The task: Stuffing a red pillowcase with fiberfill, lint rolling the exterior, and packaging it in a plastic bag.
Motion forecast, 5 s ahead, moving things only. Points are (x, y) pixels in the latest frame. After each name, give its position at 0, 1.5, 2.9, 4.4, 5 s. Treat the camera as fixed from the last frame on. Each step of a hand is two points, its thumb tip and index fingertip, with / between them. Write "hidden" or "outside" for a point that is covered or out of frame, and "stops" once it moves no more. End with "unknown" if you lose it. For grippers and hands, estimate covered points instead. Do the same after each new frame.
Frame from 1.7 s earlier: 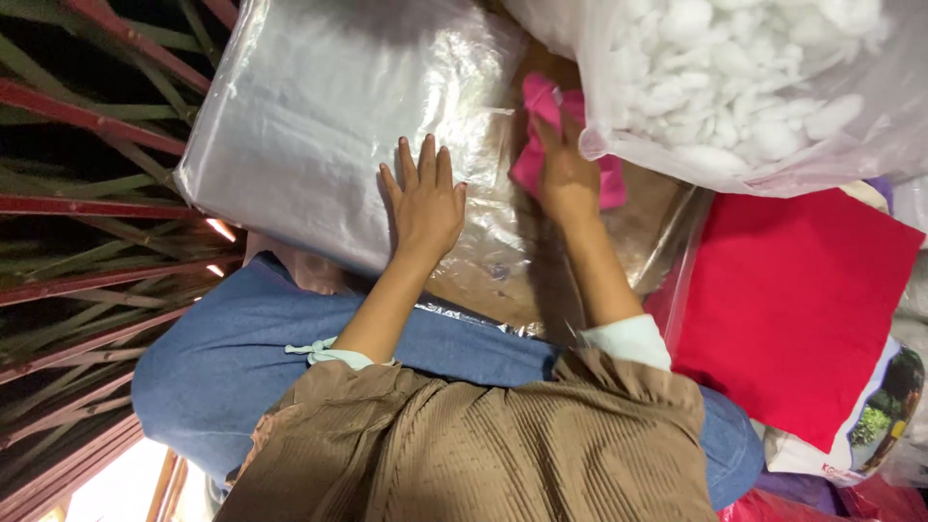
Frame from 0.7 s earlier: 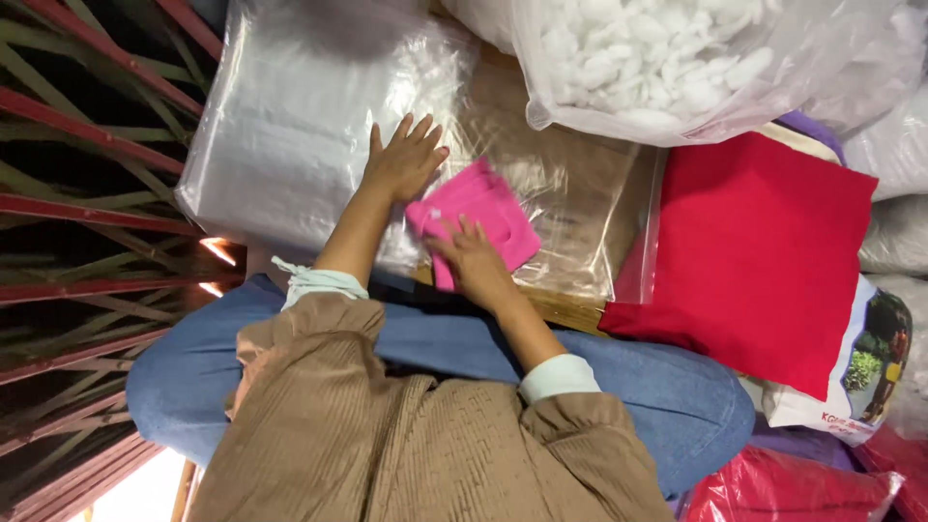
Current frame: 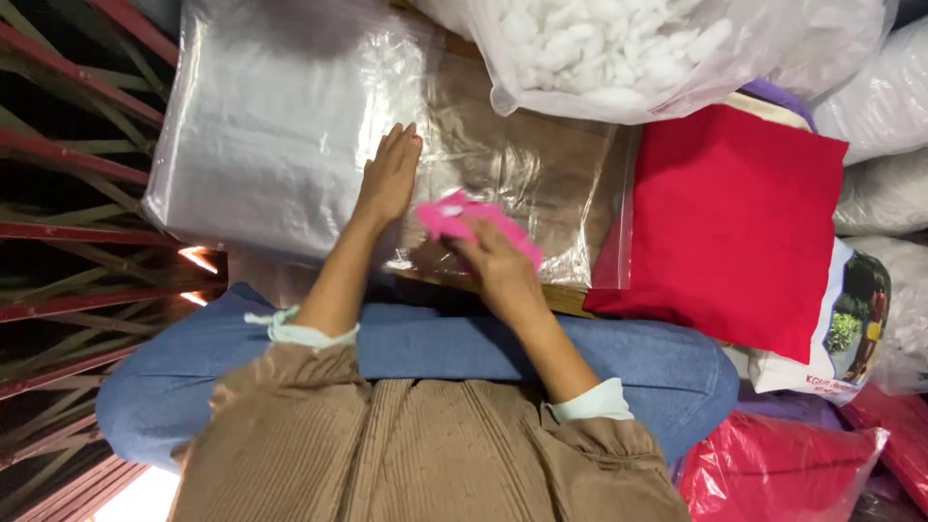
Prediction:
pink cloth: (478, 229) (560, 204) (587, 266) (514, 211) (556, 194)
clear plastic bag: (500, 181) (498, 190) (494, 124) (476, 167) (461, 162)
left hand: (423, 147)/(415, 135) (471, 104)/(469, 86) (402, 203)/(403, 211) (407, 207)/(390, 169) (423, 211)/(403, 173)
right hand: (459, 265)/(443, 250) (556, 206)/(545, 184) (604, 246)/(605, 225) (501, 238)/(497, 214) (552, 225)/(546, 190)

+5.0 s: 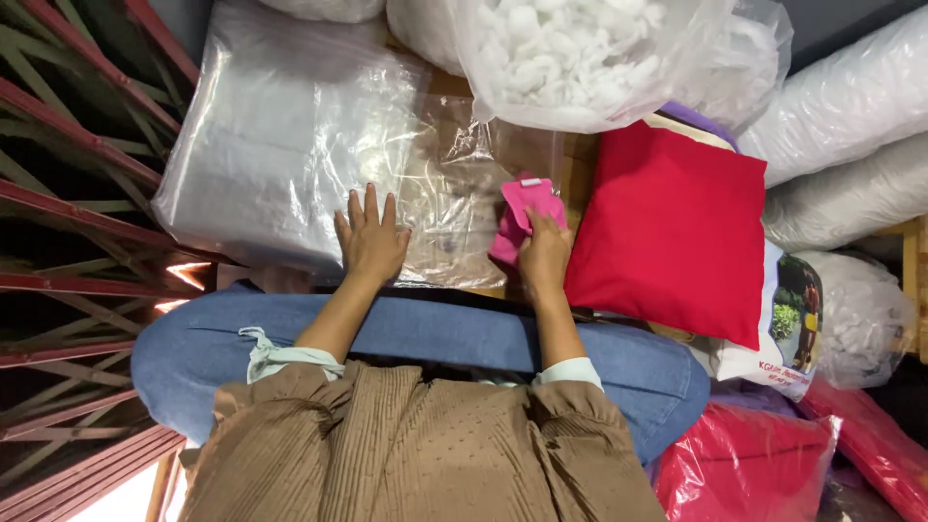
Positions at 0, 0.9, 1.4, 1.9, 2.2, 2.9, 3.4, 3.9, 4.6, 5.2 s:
pink cloth: (529, 218) (531, 188) (523, 179) (471, 219) (549, 241) (453, 239) (484, 184) (519, 175) (528, 244) (521, 241)
clear plastic bag: (442, 188) (438, 210) (434, 202) (438, 190) (439, 194) (437, 202) (445, 195) (431, 207) (459, 209) (486, 201)
left hand: (408, 231)/(389, 197) (394, 167)/(377, 144) (413, 161)/(399, 131) (409, 216)/(390, 185) (396, 230)/(372, 201) (408, 229)/(386, 195) (410, 193)/(389, 160) (415, 173)/(401, 140) (463, 219)/(449, 198) (495, 136)/(464, 105)
right hand: (527, 245)/(520, 214) (540, 197)/(535, 181) (522, 203)/(515, 169) (477, 257)/(467, 222) (543, 257)/(540, 233) (471, 261)/(456, 227) (487, 200)/(482, 194) (527, 170)/(532, 150) (540, 272)/(529, 240) (524, 254)/(505, 229)

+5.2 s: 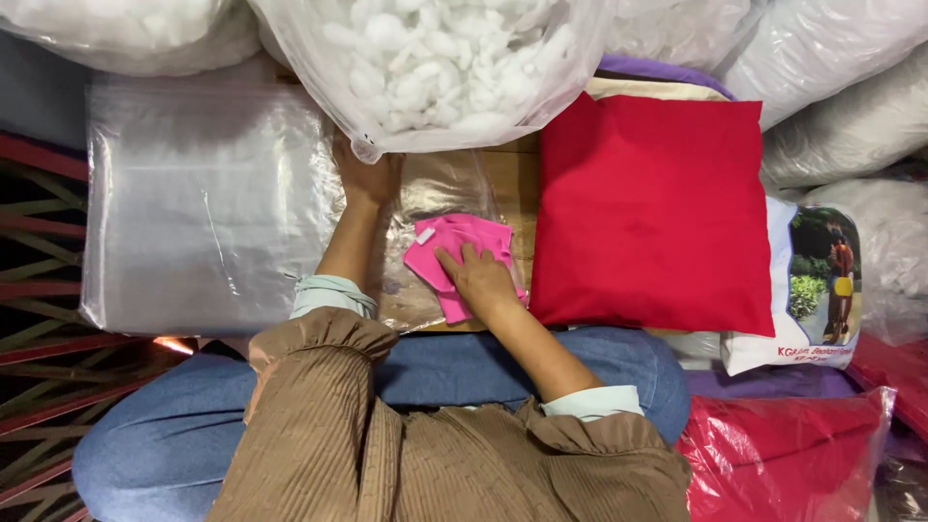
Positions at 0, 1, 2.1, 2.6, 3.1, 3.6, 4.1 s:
pink cloth: (460, 258) (573, 273) (443, 246) (471, 196) (467, 194) (444, 203) (405, 246)
clear plastic bag: (413, 225) (442, 297) (398, 239) (391, 243) (396, 254) (379, 242) (384, 220)
left hand: (405, 154)/(365, 129) (473, 259)/(512, 283) (271, 257)/(226, 227) (316, 245)/(289, 217) (297, 210)/(273, 185) (308, 220)/(279, 192) (332, 271)/(303, 246)
right hand: (466, 271)/(440, 249) (582, 285)/(583, 262) (450, 266)/(436, 237) (465, 216)/(457, 203) (428, 178)/(426, 171) (439, 213)/(435, 191) (419, 272)/(402, 243)

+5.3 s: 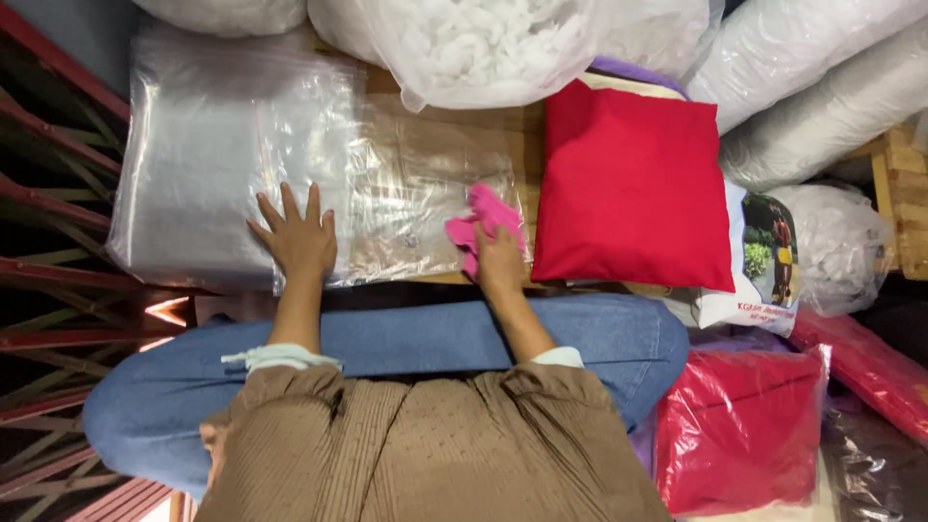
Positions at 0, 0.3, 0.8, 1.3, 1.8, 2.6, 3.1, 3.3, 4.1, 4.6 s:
pink cloth: (486, 226) (450, 227) (495, 203) (486, 176) (471, 164) (500, 180) (496, 216) (462, 247) (417, 174) (293, 80)
clear plastic bag: (394, 191) (390, 188) (393, 182) (368, 194) (384, 200) (380, 193) (378, 198) (384, 190) (369, 197) (372, 187)
left hand: (336, 210)/(317, 187) (379, 225)/(353, 194) (366, 224)/(336, 193) (333, 206)/(308, 180) (319, 154)/(303, 137) (375, 201)/(353, 173) (392, 226)/(370, 196) (401, 238)/(381, 207) (347, 198)/(320, 175) (353, 203)/(331, 174)
right hand: (472, 247)/(466, 230) (458, 245)/(447, 226) (500, 219)/(491, 192) (485, 191)/(477, 171) (471, 164)/(468, 152) (501, 201)/(495, 181) (500, 238)/(495, 207) (475, 263)/(465, 240) (435, 185)/(407, 163) (381, 207)/(385, 169)

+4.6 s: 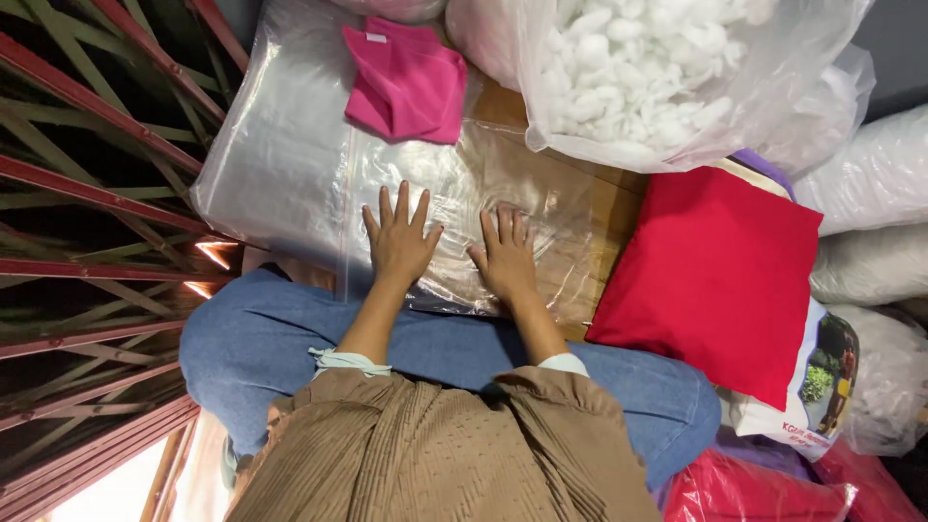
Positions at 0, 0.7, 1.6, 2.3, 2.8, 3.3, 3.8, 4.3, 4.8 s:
clear plastic bag: (464, 220) (503, 256) (661, 352) (569, 219) (560, 200) (507, 151) (510, 186) (482, 181) (460, 161)
left hand: (440, 231)/(427, 196) (484, 267)/(475, 258) (571, 266)/(612, 230) (516, 192)/(481, 120) (486, 158)/(486, 103) (416, 124)/(390, 66) (497, 240)/(503, 189) (486, 278)/(477, 235) (489, 264)/(478, 218)
right hand: (467, 243)/(482, 207) (522, 326)/(525, 326) (822, 411)/(845, 421) (686, 242)/(692, 228) (680, 256)/(741, 208) (661, 142)/(712, 114) (596, 265)/(624, 243) (524, 282)/(530, 249) (529, 278)/(528, 244)

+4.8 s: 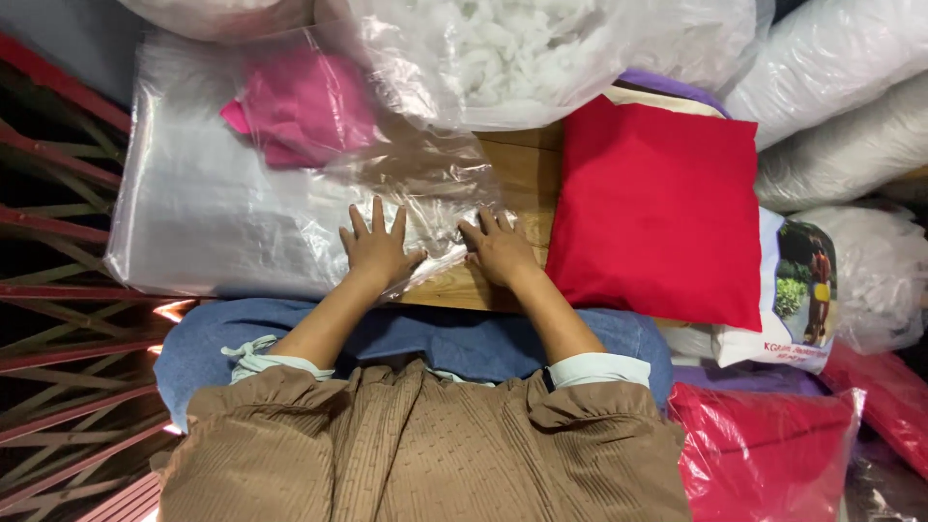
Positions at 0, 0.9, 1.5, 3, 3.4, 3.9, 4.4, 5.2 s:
clear plastic bag: (380, 160) (343, 173) (343, 173) (359, 184) (355, 189) (357, 175) (349, 167) (353, 167)
red pillow: (657, 212) (657, 212) (675, 196) (549, 215) (525, 263) (521, 236) (531, 223) (531, 226)
left hand: (424, 254)/(404, 211) (625, 219)/(630, 178) (620, 189)/(605, 187) (423, 252)/(431, 237) (388, 186)/(399, 186) (382, 176)/(403, 169) (426, 218)/(431, 194) (431, 246)/(428, 200)
right hand: (471, 258)/(461, 225) (682, 217)/(709, 194) (725, 191)/(722, 186) (591, 243)/(556, 220) (589, 290)/(567, 276) (552, 250)/(517, 220) (466, 290)/(445, 285) (471, 259)/(442, 236)

